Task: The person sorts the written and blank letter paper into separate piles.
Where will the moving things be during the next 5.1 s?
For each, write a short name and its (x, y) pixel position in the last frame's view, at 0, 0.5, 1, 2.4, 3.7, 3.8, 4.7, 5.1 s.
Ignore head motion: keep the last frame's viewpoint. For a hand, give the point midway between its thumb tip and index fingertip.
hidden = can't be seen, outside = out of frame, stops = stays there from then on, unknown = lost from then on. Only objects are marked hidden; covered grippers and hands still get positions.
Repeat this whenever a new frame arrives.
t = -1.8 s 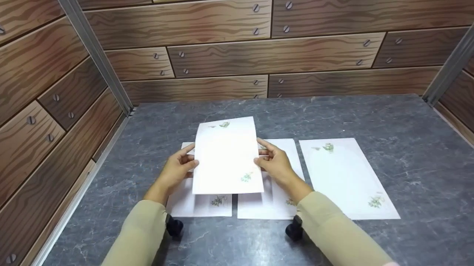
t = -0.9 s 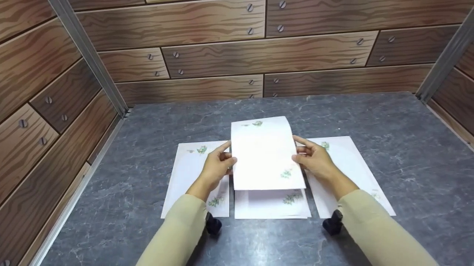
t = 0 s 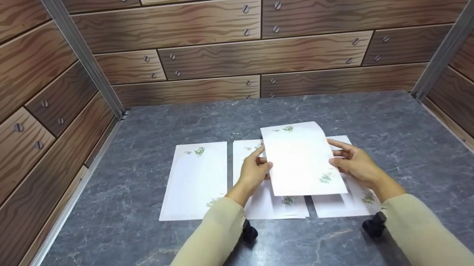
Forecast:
white letter paper with floral corners: (302, 159) (323, 165) (334, 172) (339, 175) stops
left hand: (274, 156) (292, 162) (303, 166) (307, 171) (295, 158) (290, 158) (241, 159) (222, 160)
right hand: (331, 153) (350, 158) (362, 164) (374, 168) (367, 147) (362, 147) (317, 146) (299, 147)

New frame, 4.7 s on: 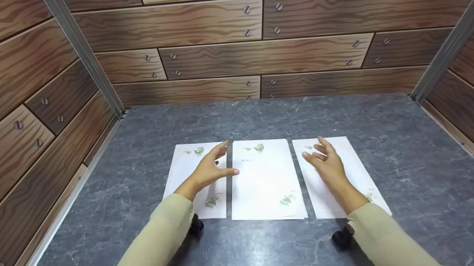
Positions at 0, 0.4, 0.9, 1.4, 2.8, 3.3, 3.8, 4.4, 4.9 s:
white letter paper with floral corners: (185, 170) (185, 170) (185, 170) (185, 170) (185, 170) (185, 170) (185, 170) (185, 170) (191, 181)
left hand: (240, 159) (222, 160) (202, 164) (189, 168) (180, 184) stops
right hand: (317, 147) (298, 148) (278, 149) (253, 156) (228, 182) (226, 186) stops

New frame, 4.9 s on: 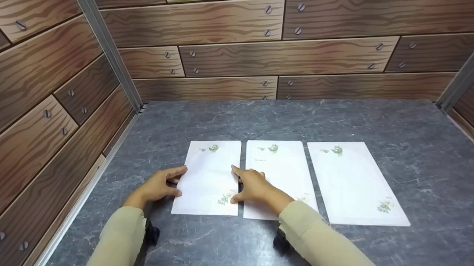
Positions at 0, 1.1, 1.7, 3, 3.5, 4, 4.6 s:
white letter paper with floral corners: (210, 176) (209, 177) (209, 176) (220, 163) (240, 158) (266, 155) (299, 158)
left hand: (193, 183) (189, 175) (190, 173) (200, 157) (218, 152) (242, 150) (273, 152)
right hand: (238, 185) (240, 180) (244, 173) (256, 155) (275, 151) (300, 148) (333, 152)

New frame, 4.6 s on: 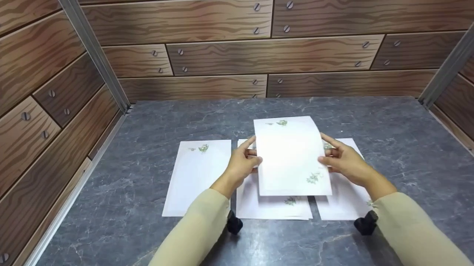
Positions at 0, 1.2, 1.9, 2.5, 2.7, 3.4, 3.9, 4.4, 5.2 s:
white letter paper with floral corners: (290, 156) (345, 173) (348, 176) (348, 178) (348, 178) (344, 177) stops
left hand: (265, 151) (310, 164) (311, 171) (311, 172) (311, 172) (317, 167) (322, 159) (301, 154) (258, 150)
right hand: (323, 149) (371, 165) (372, 172) (377, 174) (379, 174) (379, 162) (378, 150) (364, 142) (327, 143)

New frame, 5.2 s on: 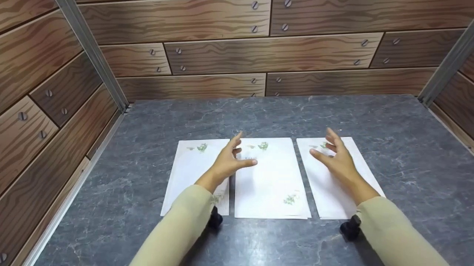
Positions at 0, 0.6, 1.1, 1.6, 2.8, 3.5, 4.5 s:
left hand: (256, 149) (224, 153) (205, 157) (193, 164) (185, 180) stops
right hand: (326, 142) (296, 144) (276, 148) (257, 156) (229, 181) stops

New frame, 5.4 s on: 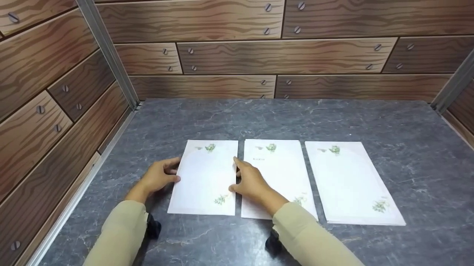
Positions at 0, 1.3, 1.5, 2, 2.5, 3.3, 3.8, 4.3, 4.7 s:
white letter paper with floral corners: (206, 176) (210, 175) (211, 171) (216, 161) (231, 154) (263, 154) (287, 157) (310, 163) (325, 169)
left hand: (189, 170) (192, 165) (193, 161) (197, 151) (212, 143) (242, 145) (263, 149) (284, 153) (297, 158)
right hand: (239, 174) (245, 164) (248, 161) (253, 154) (267, 148) (298, 146) (320, 149) (341, 155) (357, 161)

